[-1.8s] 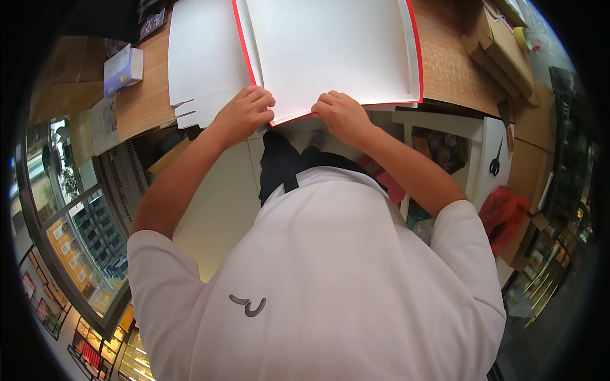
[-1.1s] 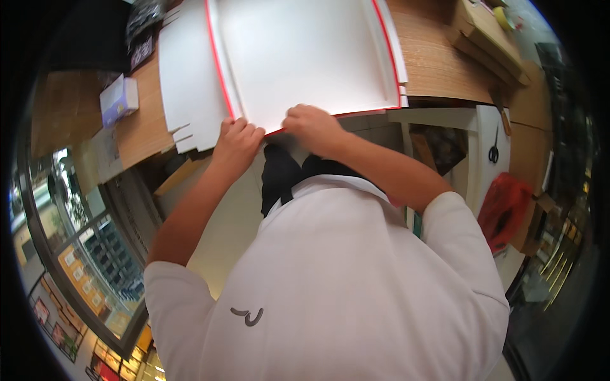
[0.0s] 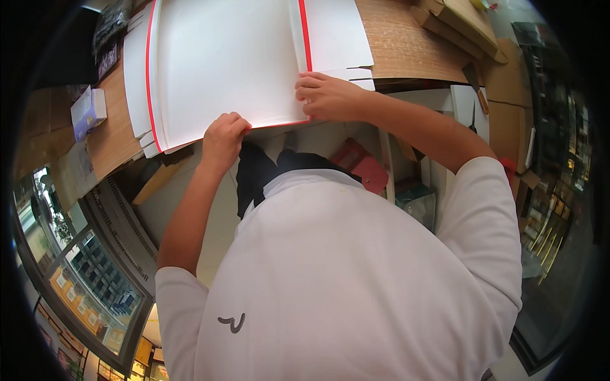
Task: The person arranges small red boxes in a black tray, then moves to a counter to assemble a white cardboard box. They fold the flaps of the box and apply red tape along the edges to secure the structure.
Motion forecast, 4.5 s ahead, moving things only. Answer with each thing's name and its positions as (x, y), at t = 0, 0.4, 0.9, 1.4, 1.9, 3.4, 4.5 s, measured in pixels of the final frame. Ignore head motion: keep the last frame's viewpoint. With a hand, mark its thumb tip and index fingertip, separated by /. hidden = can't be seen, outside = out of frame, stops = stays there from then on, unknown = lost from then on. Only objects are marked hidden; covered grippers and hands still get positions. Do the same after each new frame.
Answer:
white cardboard box with red edges: (227, 52) (223, 49) (194, 67) (172, 95) (283, 47) (228, 66) (233, 71)
left hand: (246, 130)/(244, 130) (242, 133)/(245, 133) (166, 189)/(170, 186) (132, 213)/(130, 211) (128, 99)/(118, 89) (177, 149)/(176, 140) (173, 172)/(176, 157)
right hand: (317, 116)/(313, 111) (308, 126)/(305, 118) outside (291, 18)/(296, 17) (338, 158)/(336, 147) (329, 103)/(331, 98) (332, 108)/(327, 105)

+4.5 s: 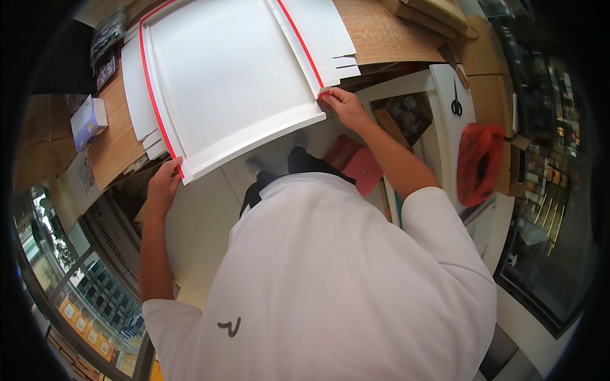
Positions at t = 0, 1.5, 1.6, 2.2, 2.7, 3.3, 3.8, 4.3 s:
white cardboard box with red edges: (229, 71) (222, 63) (223, 63) (216, 58) (213, 54) (213, 50) (215, 53) (214, 56)
left hand: (176, 173)/(178, 158) (189, 168)/(183, 150) (190, 170)/(183, 149) (181, 160)/(178, 158) (173, 149)/(177, 143) (178, 136)/(180, 132) (186, 146)/(183, 145) (184, 148)/(181, 148)
right hand: (323, 98)/(318, 96) (309, 102)/(311, 100) (310, 102)/(311, 100) (317, 101)/(312, 97) (310, 87)/(301, 85) (296, 84)/(293, 77) (304, 96)/(303, 91) (296, 99)/(294, 95)

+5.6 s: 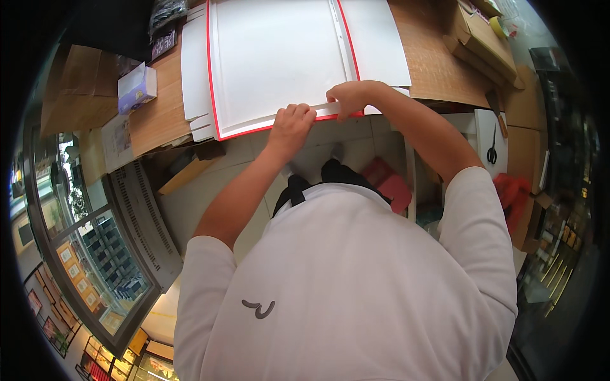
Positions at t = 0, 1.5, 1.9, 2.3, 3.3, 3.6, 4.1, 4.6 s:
white cardboard box with red edges: (279, 50) (281, 57) (282, 60) (286, 55) (284, 53) (284, 52) (282, 58) (280, 62)
left hand: (311, 121)/(312, 114) (336, 118)/(334, 115) (338, 120)/(339, 112) (342, 119)/(341, 114) (331, 123)/(338, 112) stops
right hand: (343, 124)/(335, 105) (346, 119)/(344, 111) (366, 126)/(364, 108) (362, 121)/(358, 106) (358, 123)/(352, 111) (359, 117)/(354, 114) (345, 105)/(348, 105) (357, 124)/(348, 119)

